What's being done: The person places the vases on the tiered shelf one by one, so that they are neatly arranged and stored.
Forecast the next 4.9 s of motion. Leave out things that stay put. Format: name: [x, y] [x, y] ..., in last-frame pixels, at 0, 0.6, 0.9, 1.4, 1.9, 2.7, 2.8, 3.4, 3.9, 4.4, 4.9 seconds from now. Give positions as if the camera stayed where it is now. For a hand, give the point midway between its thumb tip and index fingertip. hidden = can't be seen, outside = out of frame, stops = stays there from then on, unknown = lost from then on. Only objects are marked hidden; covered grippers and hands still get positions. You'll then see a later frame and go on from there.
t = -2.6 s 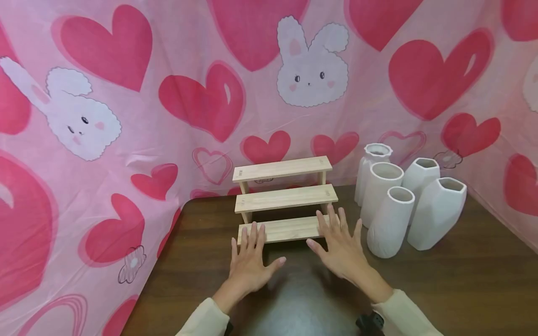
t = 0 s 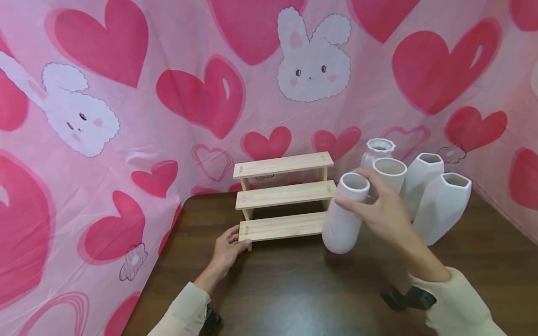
white tapered textured vase: [345, 214] [278, 204] [267, 203] stops
right hand: [344, 187] [269, 180] [256, 179] [253, 181] [253, 183] [299, 177] [306, 176] [365, 169] [456, 168] [448, 187] [447, 187]

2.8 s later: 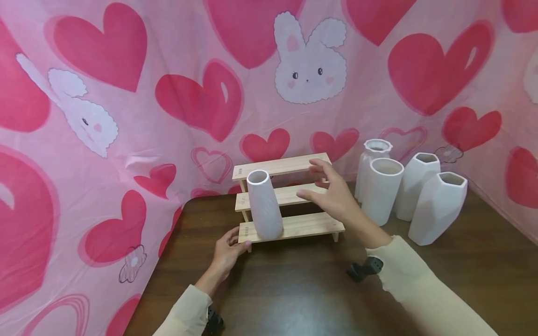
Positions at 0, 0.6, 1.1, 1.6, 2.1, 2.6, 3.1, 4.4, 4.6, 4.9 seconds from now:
white faceted vase: [438, 209] [438, 209] [438, 209] [436, 208] [434, 210] [416, 205] [386, 200] [311, 198] stops
right hand: [303, 177] [361, 169] [452, 167] [445, 186] [443, 186] [428, 180] [395, 172] [307, 174] [304, 174] [302, 175]

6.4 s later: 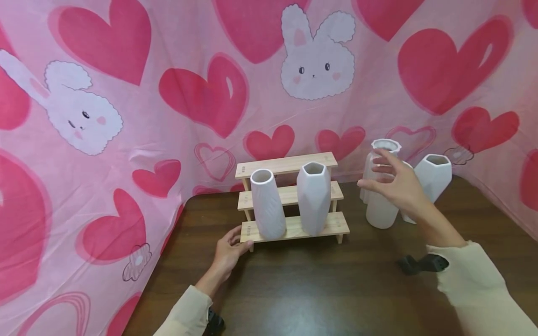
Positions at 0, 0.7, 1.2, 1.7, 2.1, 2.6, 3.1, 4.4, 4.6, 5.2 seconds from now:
white cylindrical vase: [384, 203] [387, 191] [387, 191] [386, 190] [384, 191] [377, 171] [361, 148] [289, 150] [283, 154] [277, 165]
right hand: [369, 164] [399, 164] [394, 172] [395, 171] [390, 172] [389, 146] [372, 120] [287, 125] [280, 130] [270, 143]

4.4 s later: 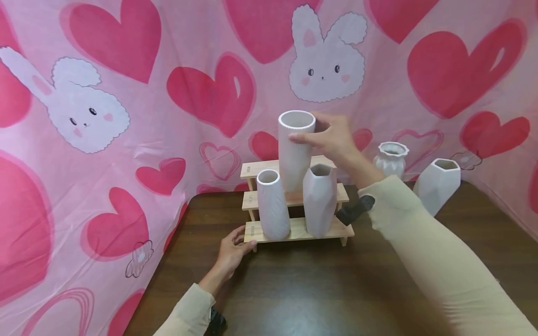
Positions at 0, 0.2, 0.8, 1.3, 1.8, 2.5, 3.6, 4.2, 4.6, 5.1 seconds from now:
white cylindrical vase: [295, 152] [289, 156] [282, 167] stops
white faceted vase: [436, 187] [436, 187] [436, 187] [436, 187] [436, 187] [436, 187] [436, 187] [434, 194] [434, 193] [426, 193]
right hand: [294, 127] [287, 132] [276, 145] [276, 146] [277, 145] [318, 133] [450, 148] [445, 166] [444, 166] [443, 162]

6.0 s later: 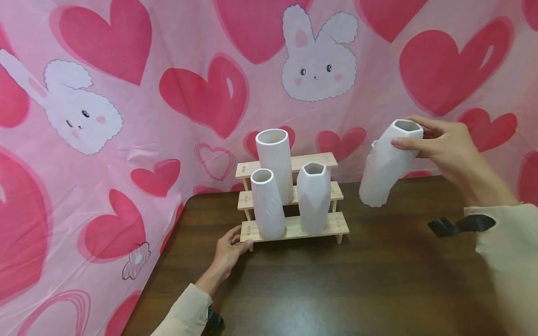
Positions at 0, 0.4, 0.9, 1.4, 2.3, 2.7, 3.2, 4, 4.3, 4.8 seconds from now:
white faceted vase: [391, 160] [356, 151] [326, 150] [317, 151] stops
white ribbed vase with scalloped rim: [371, 189] [371, 189] [371, 189] [371, 189] [371, 189] [371, 189] [371, 189] [373, 171] stops
right hand: [403, 130] [360, 118] [325, 126] [312, 129] [311, 130] [335, 125] [374, 125] [385, 151] stops

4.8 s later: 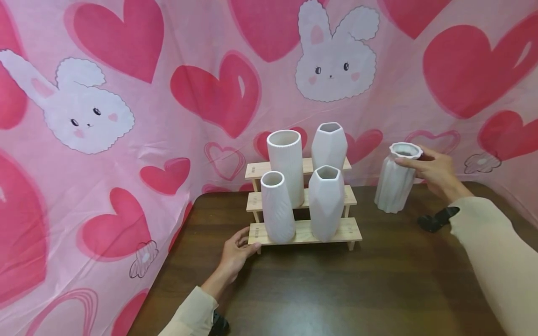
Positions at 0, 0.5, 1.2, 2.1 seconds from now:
white ribbed vase with scalloped rim: [397, 178] [399, 159] [381, 127] [325, 102]
right hand: [407, 151] [413, 128] [397, 87] [333, 68]

